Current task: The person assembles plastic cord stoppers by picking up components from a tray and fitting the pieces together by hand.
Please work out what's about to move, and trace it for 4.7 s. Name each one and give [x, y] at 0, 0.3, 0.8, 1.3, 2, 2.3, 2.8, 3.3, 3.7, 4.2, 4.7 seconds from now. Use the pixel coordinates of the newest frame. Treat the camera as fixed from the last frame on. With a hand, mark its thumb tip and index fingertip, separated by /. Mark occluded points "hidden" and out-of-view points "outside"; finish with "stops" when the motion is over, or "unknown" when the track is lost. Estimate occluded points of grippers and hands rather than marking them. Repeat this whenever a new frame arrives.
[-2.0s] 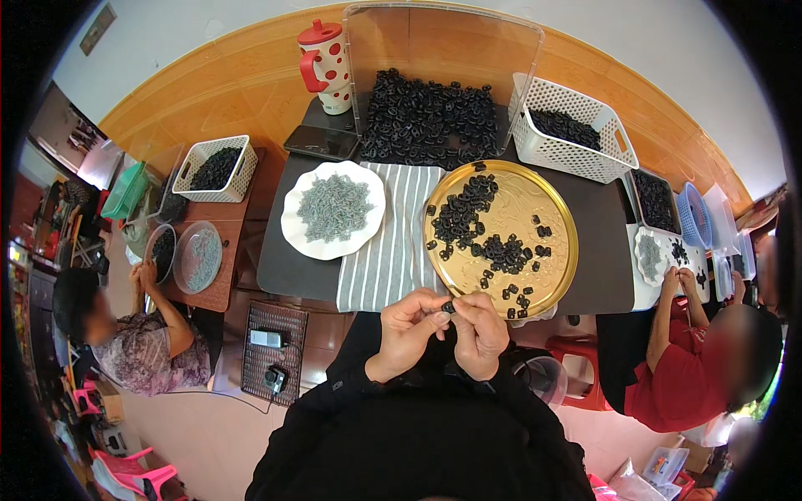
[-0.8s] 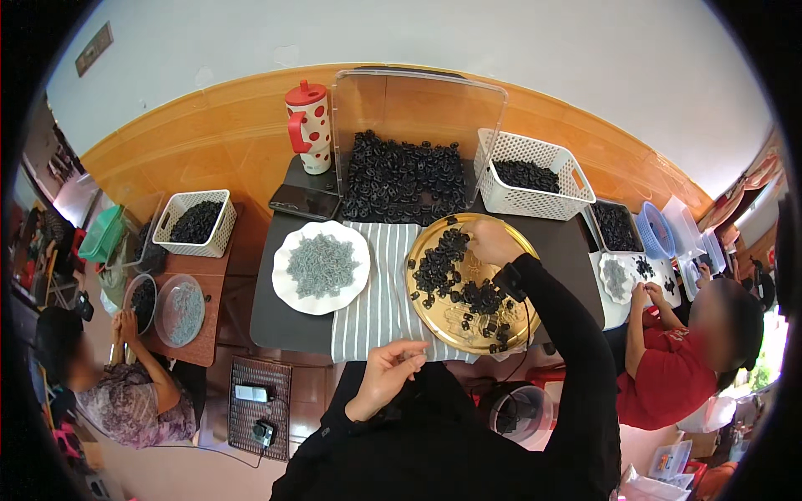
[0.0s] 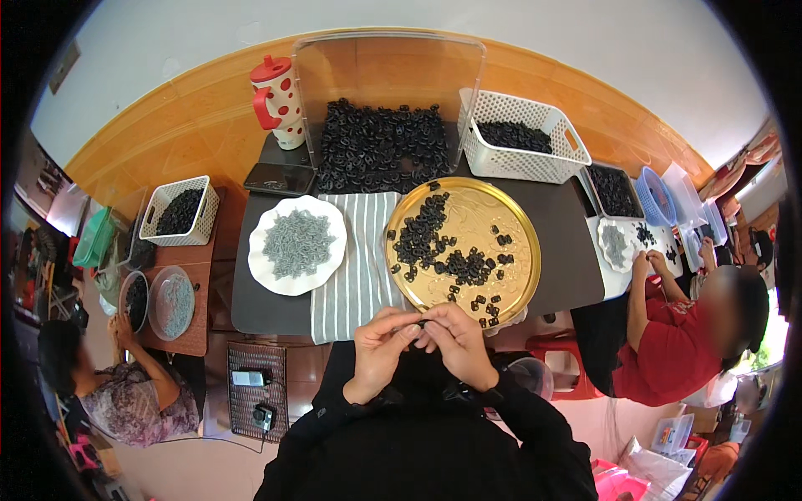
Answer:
black oval cord stopper shell: [421, 323] [407, 320] [390, 300] stops
small black cord stopper plunger: hidden hidden hidden hidden hidden [451, 297] [431, 302] [429, 304] [428, 307] [408, 303] [358, 305]
small metal spring: hidden hidden hidden hidden [442, 280] [428, 295] [428, 306] [428, 308] [409, 307] [386, 305] [364, 304]
left hand: [417, 328]/[421, 313] [401, 321]/[405, 318] [384, 302]/[388, 292] [443, 292]/[449, 288] [438, 287]/[444, 276] [426, 299]/[434, 288] [428, 308]/[434, 295] [429, 313]/[433, 296] [426, 315]/[432, 300] [405, 313]/[409, 297] [357, 313]/[357, 295]
right hand: [426, 325]/[420, 318] [424, 325]/[422, 316] [470, 316]/[465, 309] [473, 318]/[470, 309] [462, 318]/[461, 307] [459, 306]/[461, 302] [442, 302]/[441, 302] [442, 305]/[441, 306] [440, 305]/[440, 308] [437, 307]/[435, 304] [402, 305]/[399, 293]

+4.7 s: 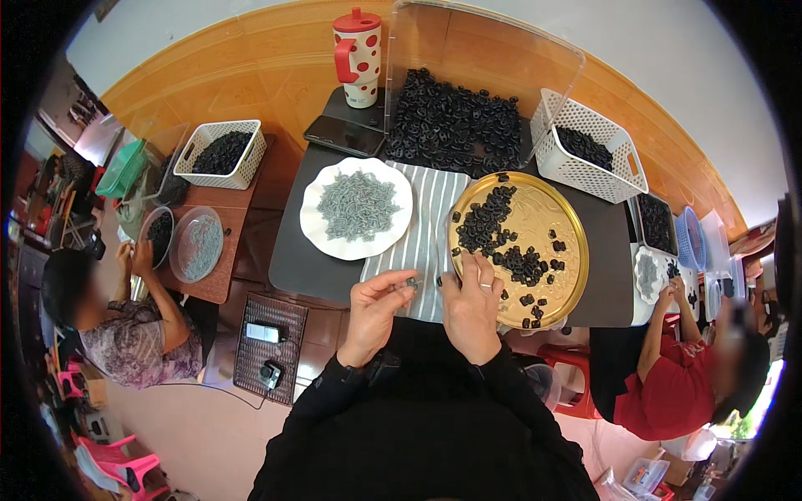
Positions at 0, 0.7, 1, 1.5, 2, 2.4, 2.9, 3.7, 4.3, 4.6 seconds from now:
black oval cord stopper shell: [439, 281] [447, 294] [450, 300] [471, 294] [463, 291] [457, 293] [455, 296] [454, 301] stops
small black cord stopper plunger: [411, 282] [410, 284] [409, 286] [423, 293] [443, 297] [443, 296] [446, 300] [447, 304] [451, 311] [452, 312]
small metal spring: [417, 282] [418, 283] [417, 285] [430, 294] [449, 298] hidden hidden hidden hidden hidden
left hand: [408, 290]/[412, 271] [409, 293]/[413, 274] [408, 295]/[413, 278] [422, 302]/[428, 284] [444, 307]/[451, 289] [443, 306]/[450, 288] [444, 309]/[450, 291] [447, 312]/[453, 293] [443, 308]/[449, 310] [445, 310]/[451, 313]
right hand: [454, 291]/[454, 277] [446, 303]/[441, 289] [466, 305]/[458, 293] [475, 297]/[472, 292] [472, 293]/[469, 284] [465, 296]/[464, 286] [463, 299]/[462, 291] [461, 305]/[459, 296] stops

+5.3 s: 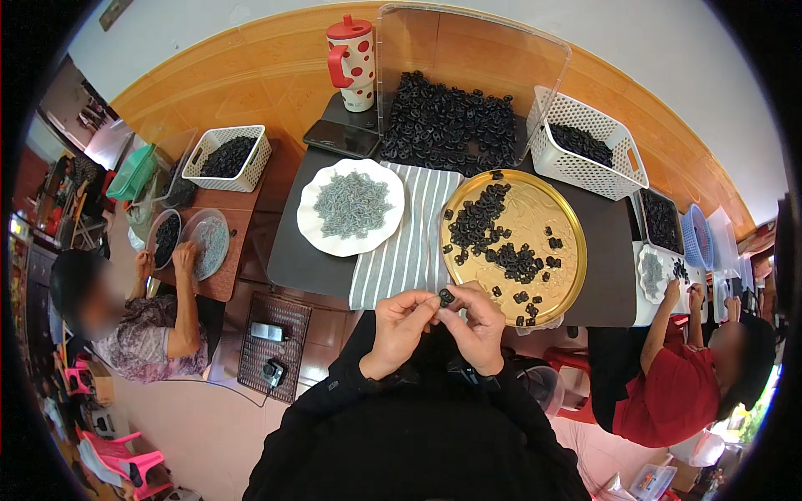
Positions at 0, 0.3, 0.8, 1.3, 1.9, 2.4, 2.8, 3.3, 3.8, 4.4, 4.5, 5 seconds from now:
black oval cord stopper shell: [446, 297] [448, 298] [446, 301] [453, 312] [453, 319] hidden hidden hidden hidden hidden hidden hidden
black oval cord stopper shell: hidden hidden hidden hidden hidden hidden hidden [497, 242] [458, 319] [437, 296] hidden hidden
left hand: [434, 300]/[441, 302] [437, 306]/[443, 302] [438, 312]/[444, 290] [445, 322]/[451, 303] [450, 325]/[454, 311] [442, 314]/[447, 294] [438, 315]/[445, 303] [443, 315]/[450, 302] [455, 323]/[465, 307] [434, 294]/[439, 284] [428, 290]/[433, 280] [468, 286]/[473, 281]
right hand: [447, 307]/[450, 288] [449, 309]/[450, 287] [447, 312]/[449, 290] [454, 319]/[458, 299] [458, 321]/[462, 306] [605, 171]/[602, 167] [516, 235]/[513, 227] [505, 249]/[506, 241] [466, 323]/[462, 316] [541, 301]/[540, 297] [541, 301]/[540, 297] [522, 301]/[522, 292]

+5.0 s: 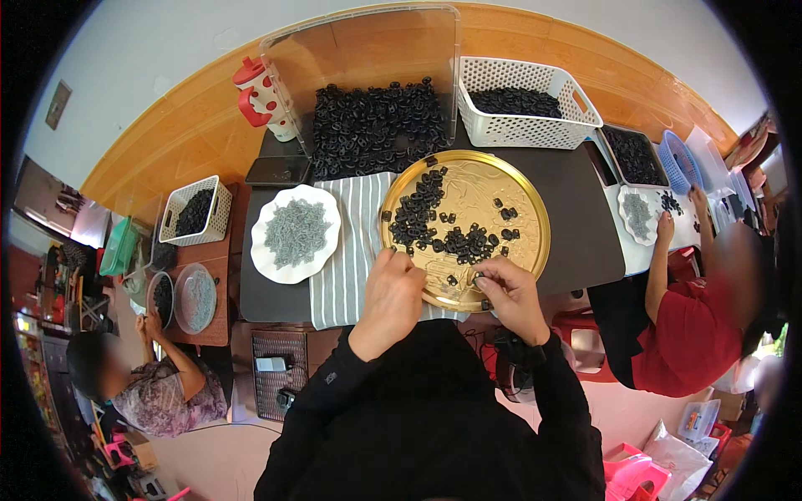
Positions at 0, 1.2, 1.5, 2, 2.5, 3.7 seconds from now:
small black cord stopper plunger: [477, 276] [445, 281] [436, 288] [435, 294] [435, 299] [413, 299]
small metal spring: hidden [435, 284] [431, 290] [432, 294] hidden [407, 299]
left hand: [419, 282]/[423, 276] [429, 292]/[431, 286] [427, 296]/[429, 287] [427, 300]/[428, 287] [433, 306]/[432, 287] [384, 294]/[390, 280]
right hand: [480, 283]/[478, 274] [451, 285]/[449, 279] [445, 292]/[443, 283] [444, 297]/[441, 287] [444, 303]/[440, 295] [414, 307]/[414, 294]

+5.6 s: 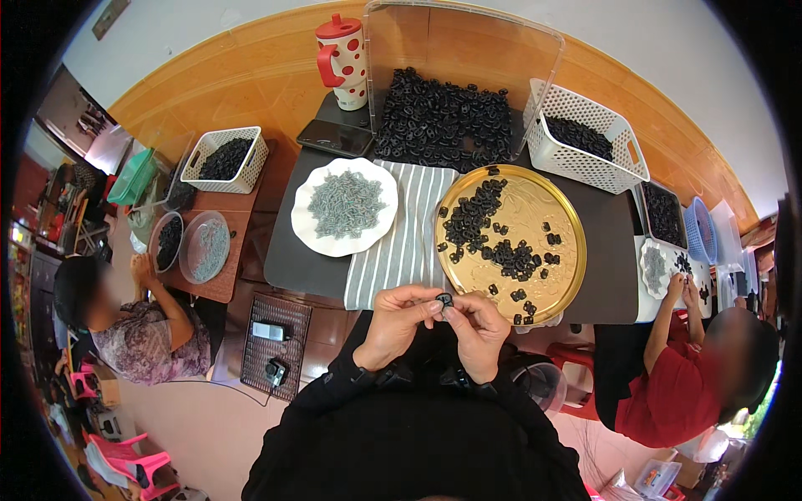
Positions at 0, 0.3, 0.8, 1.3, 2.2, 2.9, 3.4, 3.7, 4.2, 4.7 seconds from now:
black oval cord stopper shell: [445, 298] [444, 301] [448, 303] [447, 301] [443, 302] [444, 309] [442, 308] [446, 308] [444, 309] [444, 316]
left hand: [436, 304]/[440, 290] [434, 304]/[440, 293] [437, 305]/[442, 294] [439, 309]/[442, 296] [438, 310]/[444, 296] [440, 316]/[445, 302] [438, 316]/[441, 302] [440, 318]/[445, 298] [440, 320]/[446, 298] [443, 326]/[446, 306]

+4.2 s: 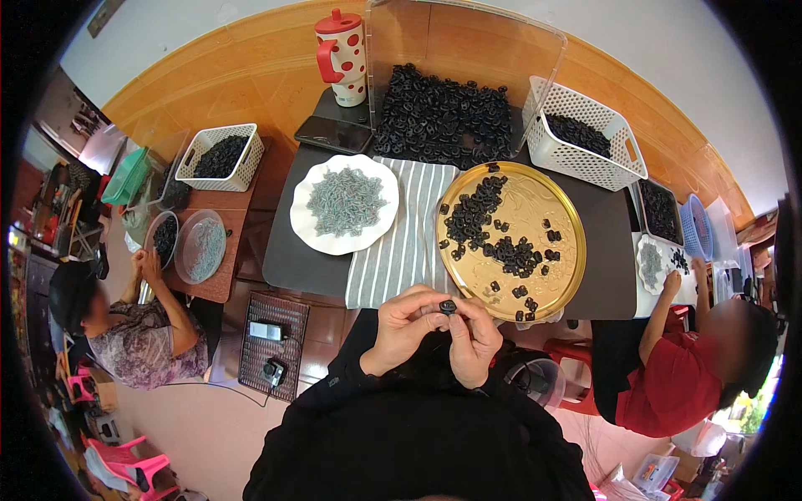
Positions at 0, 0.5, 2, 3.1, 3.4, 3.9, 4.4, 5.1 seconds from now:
black oval cord stopper shell: hidden hidden hidden hidden hidden [486, 248] [475, 265] [442, 278]
left hand: [443, 318]/[449, 296] [446, 324]/[449, 304] [436, 314]/[442, 297] [434, 314]/[439, 300] [434, 315]/[440, 302] [438, 317]/[444, 302] [460, 287]/[465, 267] [440, 283]/[446, 268]
right hand: [452, 316]/[454, 300] [454, 319]/[454, 308] [534, 218]/[531, 215] [509, 235]/[506, 229] [503, 256]/[500, 249] [491, 257]/[493, 244] [484, 271]/[483, 265] [501, 267]/[496, 262]

